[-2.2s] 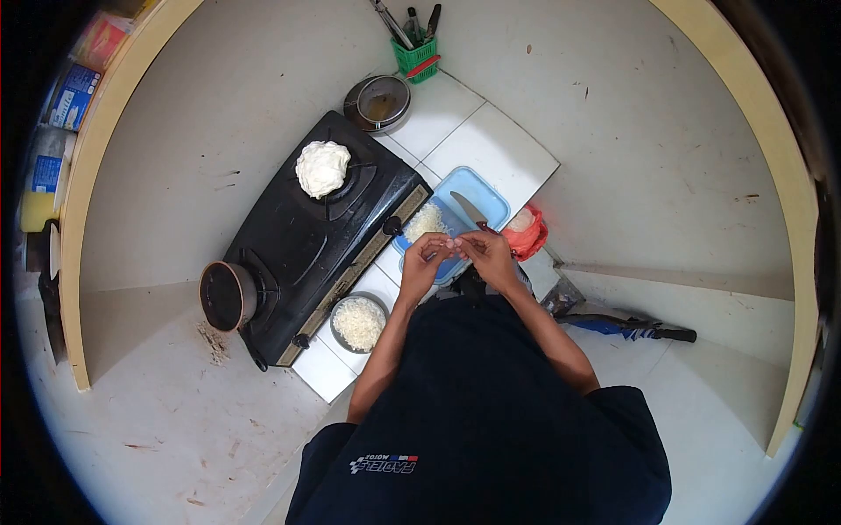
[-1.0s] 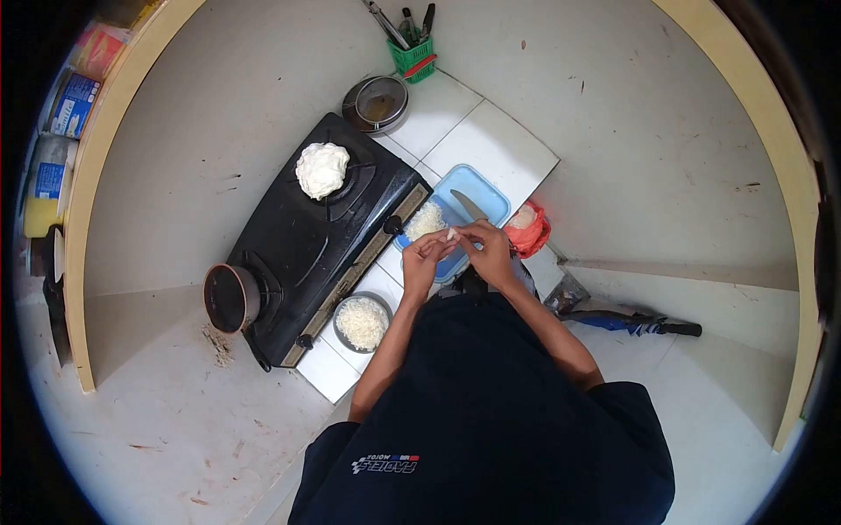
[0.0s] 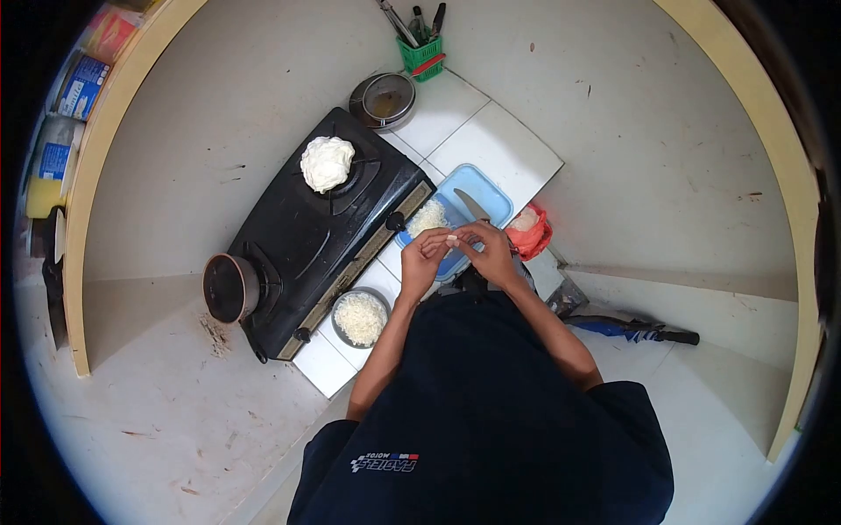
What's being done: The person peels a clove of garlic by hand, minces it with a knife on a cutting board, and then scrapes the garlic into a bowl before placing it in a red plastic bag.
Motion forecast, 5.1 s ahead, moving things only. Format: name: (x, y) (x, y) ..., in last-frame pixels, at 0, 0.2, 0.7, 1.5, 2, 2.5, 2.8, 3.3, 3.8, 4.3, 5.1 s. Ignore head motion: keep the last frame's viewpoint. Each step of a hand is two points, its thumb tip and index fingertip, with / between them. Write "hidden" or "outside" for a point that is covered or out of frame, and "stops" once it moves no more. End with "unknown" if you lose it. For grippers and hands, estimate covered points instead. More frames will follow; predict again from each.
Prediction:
kitchen knife: (478, 211) (478, 211) (478, 213) (480, 214) (468, 264) (466, 253) (457, 254) stops
larger white cabbage leaf piece: (452, 238) (451, 241) (425, 247) (426, 255) stops
left hand: (450, 242)/(449, 231) (452, 246)/(451, 234) (425, 250)/(428, 241) (427, 255)/(428, 252) (427, 260)/(427, 256) stops
right hand: (459, 242)/(457, 232) (458, 244)/(457, 235) (489, 229)/(499, 215) (496, 232)/(497, 221) (487, 270)/(495, 264) (485, 263)/(492, 257) (477, 267)/(484, 259) (468, 268)/(475, 261) stops

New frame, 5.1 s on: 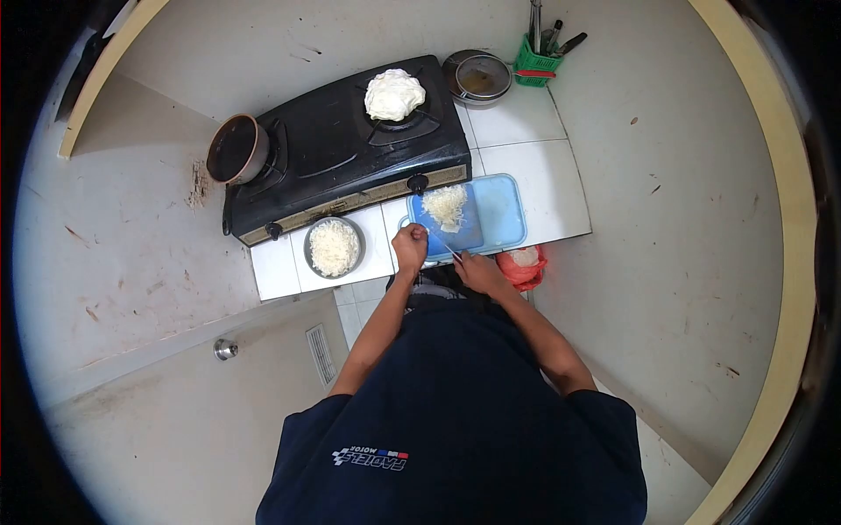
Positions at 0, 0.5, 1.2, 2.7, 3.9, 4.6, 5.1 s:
right hand: (456, 264)/(465, 261) (446, 254)/(456, 252) stops

